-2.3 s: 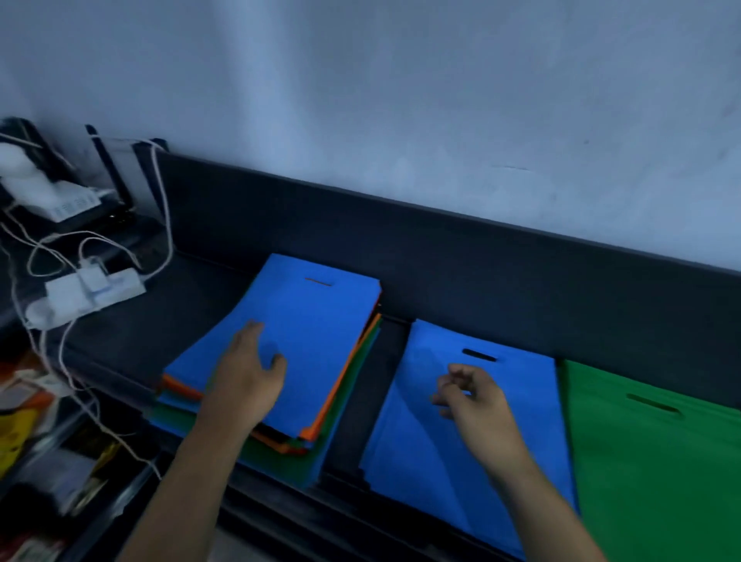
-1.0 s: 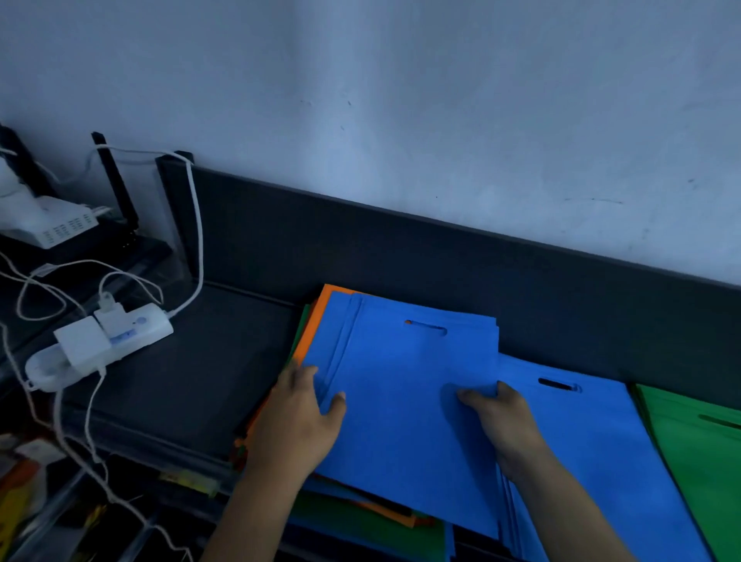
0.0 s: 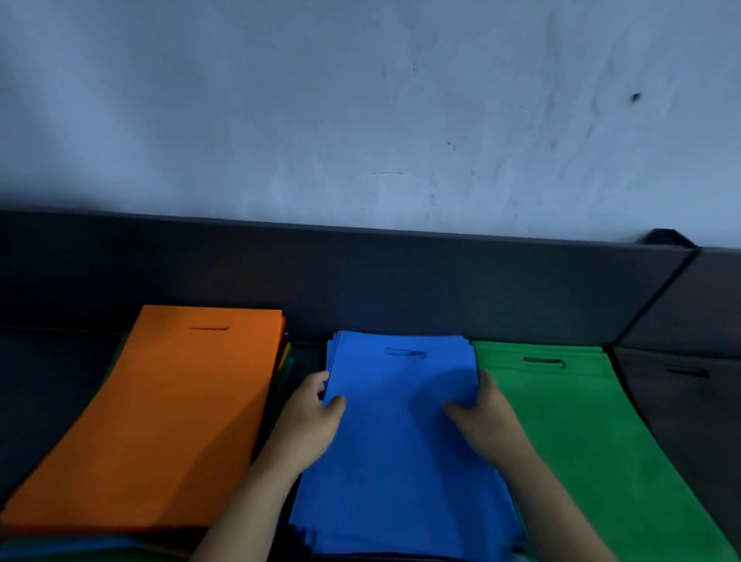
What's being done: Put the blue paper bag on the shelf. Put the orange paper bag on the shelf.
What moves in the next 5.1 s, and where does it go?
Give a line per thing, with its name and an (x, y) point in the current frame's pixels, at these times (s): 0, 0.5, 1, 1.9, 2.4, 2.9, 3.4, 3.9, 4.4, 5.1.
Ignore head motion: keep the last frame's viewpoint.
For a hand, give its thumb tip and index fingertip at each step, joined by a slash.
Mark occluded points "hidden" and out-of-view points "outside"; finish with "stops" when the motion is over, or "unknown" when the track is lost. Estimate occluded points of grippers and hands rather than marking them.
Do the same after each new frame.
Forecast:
bunch of blue bags: (403, 438) (399, 410) stops
bunch of orange bags: (168, 417) (168, 417) (198, 419) (187, 425) (185, 439) (206, 432) (296, 437) (699, 531) outside outside
right hand: (447, 411)/(455, 396) (386, 385)/(383, 373) (278, 373)/(285, 376) (275, 379)/(278, 389) (278, 381)/(280, 376) (300, 386)/(291, 384) (368, 386)/(371, 378) outside outside outside

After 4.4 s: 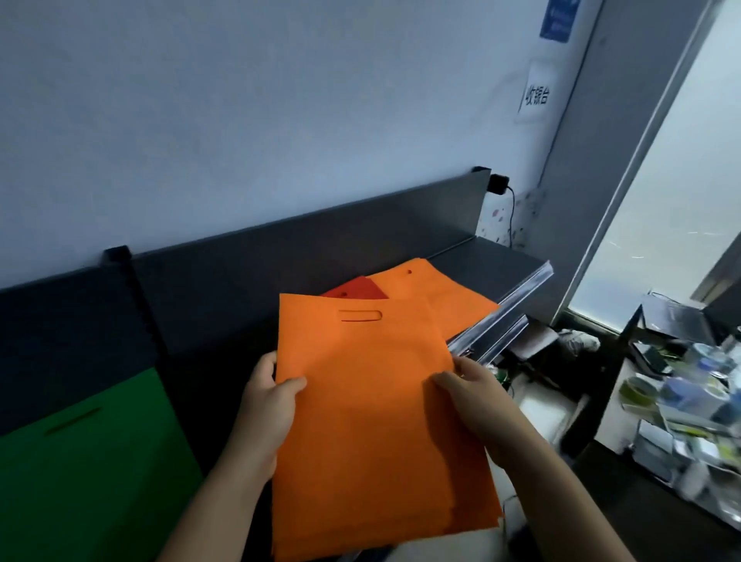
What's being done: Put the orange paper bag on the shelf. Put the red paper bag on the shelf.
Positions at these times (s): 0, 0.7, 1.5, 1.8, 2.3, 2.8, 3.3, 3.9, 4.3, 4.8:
bunch of orange bags: (373, 419) (430, 326) (432, 302) (433, 294) stops
left hand: (301, 369)/(299, 347) (386, 298)/(384, 288) (391, 287)/(387, 290) (352, 311)/(343, 310) outside unknown
right hand: (435, 372)/(430, 373) (469, 302)/(466, 306) (445, 271)/(445, 271) (370, 292)/(364, 289) (286, 415)/(283, 418) outside outside outside outside outside

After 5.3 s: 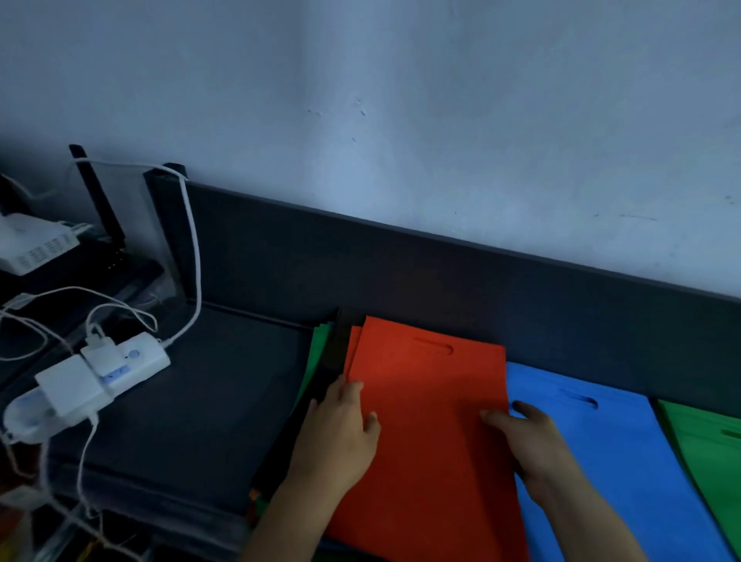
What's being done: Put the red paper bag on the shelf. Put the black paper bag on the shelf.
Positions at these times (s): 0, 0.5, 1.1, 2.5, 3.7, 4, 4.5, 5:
bunch of red bags: (426, 446) (460, 444) outside outside outside stops
left hand: (374, 405)/(360, 372) (413, 360)/(403, 366) outside outside outside outside outside outside
right hand: (475, 416)/(490, 404) (536, 435)/(530, 418) outside outside outside outside outside (614, 552)/(599, 539)

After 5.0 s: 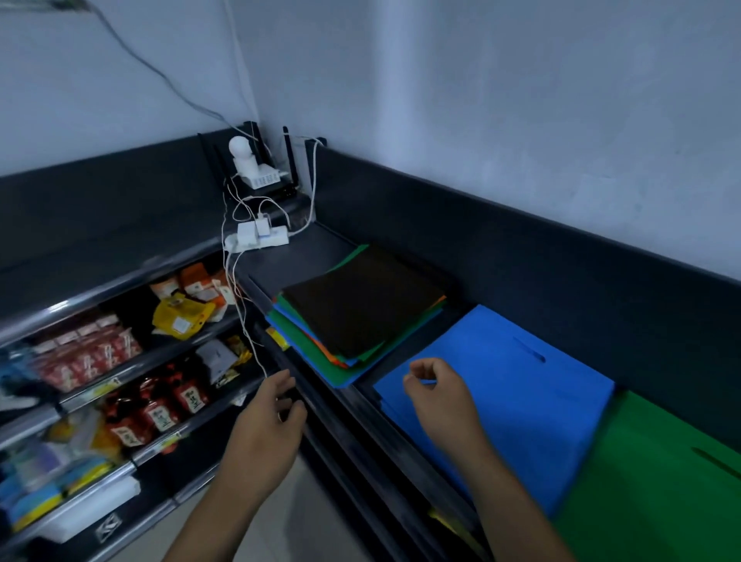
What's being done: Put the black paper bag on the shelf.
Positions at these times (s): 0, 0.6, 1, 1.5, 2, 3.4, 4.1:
bunch of black bags: (362, 299) (362, 299) (371, 307) (382, 315) (384, 317) (498, 424) outside
left hand: (296, 401)/(287, 368) (324, 283)/(324, 265) (347, 284)/(354, 273) (342, 282)/(349, 267) (345, 275)/(352, 269) (477, 336)/(486, 320) outside
right hand: (410, 373)/(410, 367) (405, 313)/(417, 309) (411, 312)/(413, 316) (427, 317)/(425, 318) (425, 315)/(422, 309) (572, 441)/(569, 427) outside

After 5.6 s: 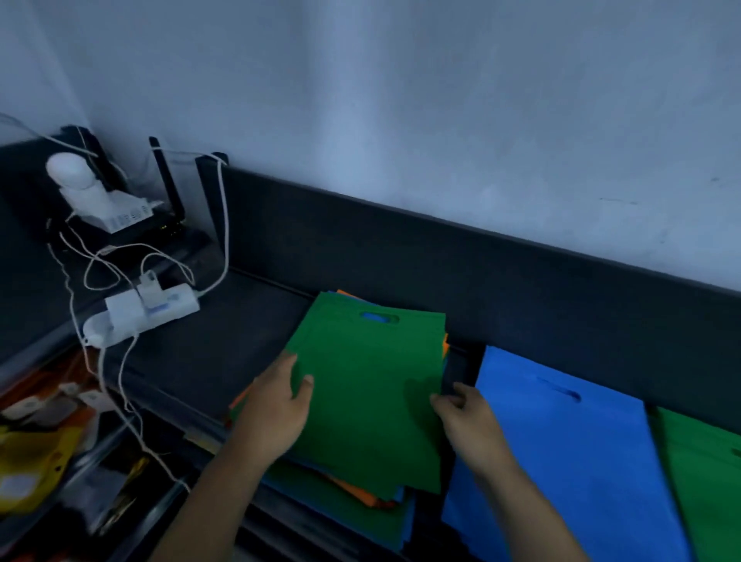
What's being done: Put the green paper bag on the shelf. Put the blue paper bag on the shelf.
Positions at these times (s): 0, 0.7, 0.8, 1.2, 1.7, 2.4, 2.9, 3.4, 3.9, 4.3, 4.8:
bunch of green bags: (365, 388) (408, 410) (409, 414) (406, 424) (610, 487) outside stops
bunch of blue bags: hidden (302, 366) (302, 366) (302, 366) (302, 366) (302, 366) (302, 366) (388, 402) (402, 408) (401, 412) (505, 440)
left hand: (311, 371)/(294, 348) (333, 377)/(323, 352) (346, 385)/(337, 359) (346, 389)/(339, 362) (586, 462)/(597, 446) (697, 506)/(712, 508) (452, 400)/(429, 373) (359, 390)/(344, 384) (341, 375)/(325, 352) (348, 383)/(329, 359) (433, 376)/(428, 349)
right hand: (431, 394)/(447, 383) (455, 405)/(449, 401) (454, 410)/(449, 405) (458, 423)/(452, 414) outside outside (597, 448)/(594, 446) (435, 377)/(443, 406) (449, 390)/(451, 389) (446, 406)/(448, 409) (569, 424)/(570, 404)

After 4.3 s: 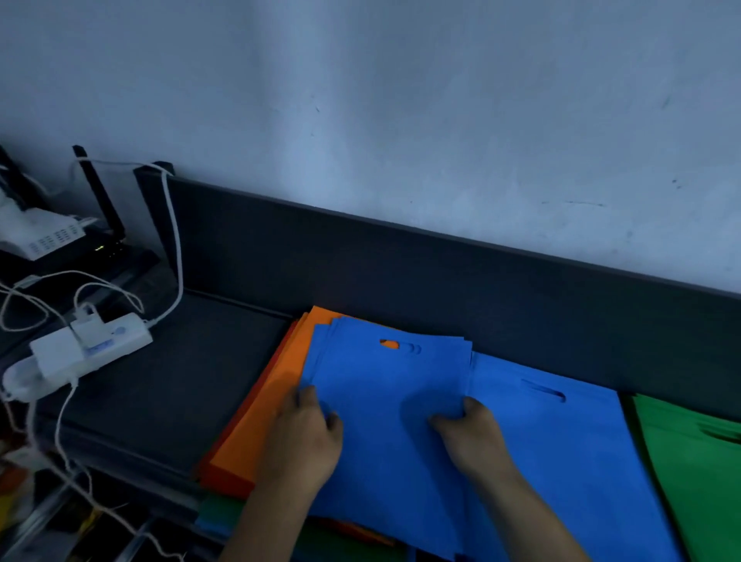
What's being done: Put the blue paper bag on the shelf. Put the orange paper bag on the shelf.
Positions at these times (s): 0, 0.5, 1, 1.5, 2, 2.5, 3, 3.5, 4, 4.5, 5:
bunch of blue bags: (388, 429) (498, 450) (570, 491) (581, 469) stops
bunch of orange bags: (266, 406) (266, 406) (266, 406) (266, 406) (362, 438) (336, 427) (337, 435) (377, 434) (496, 454) outside outside
left hand: (333, 410)/(309, 385) (424, 395)/(415, 366) (507, 419)/(485, 384) (338, 411)/(317, 381) (337, 429)/(306, 400) (285, 381)/(261, 365) (298, 377)/(293, 381) (317, 369)/(306, 368) (363, 330)/(346, 346) (519, 375)/(529, 375) outside
right hand: (437, 422)/(439, 425) (559, 428)/(559, 408) (651, 473)/(669, 446) (539, 435)/(538, 421) (431, 407)/(429, 412) (433, 394)/(429, 391) (448, 401)/(441, 396) (462, 405)/(457, 402) (523, 402)/(507, 391) (740, 465)/outside outside

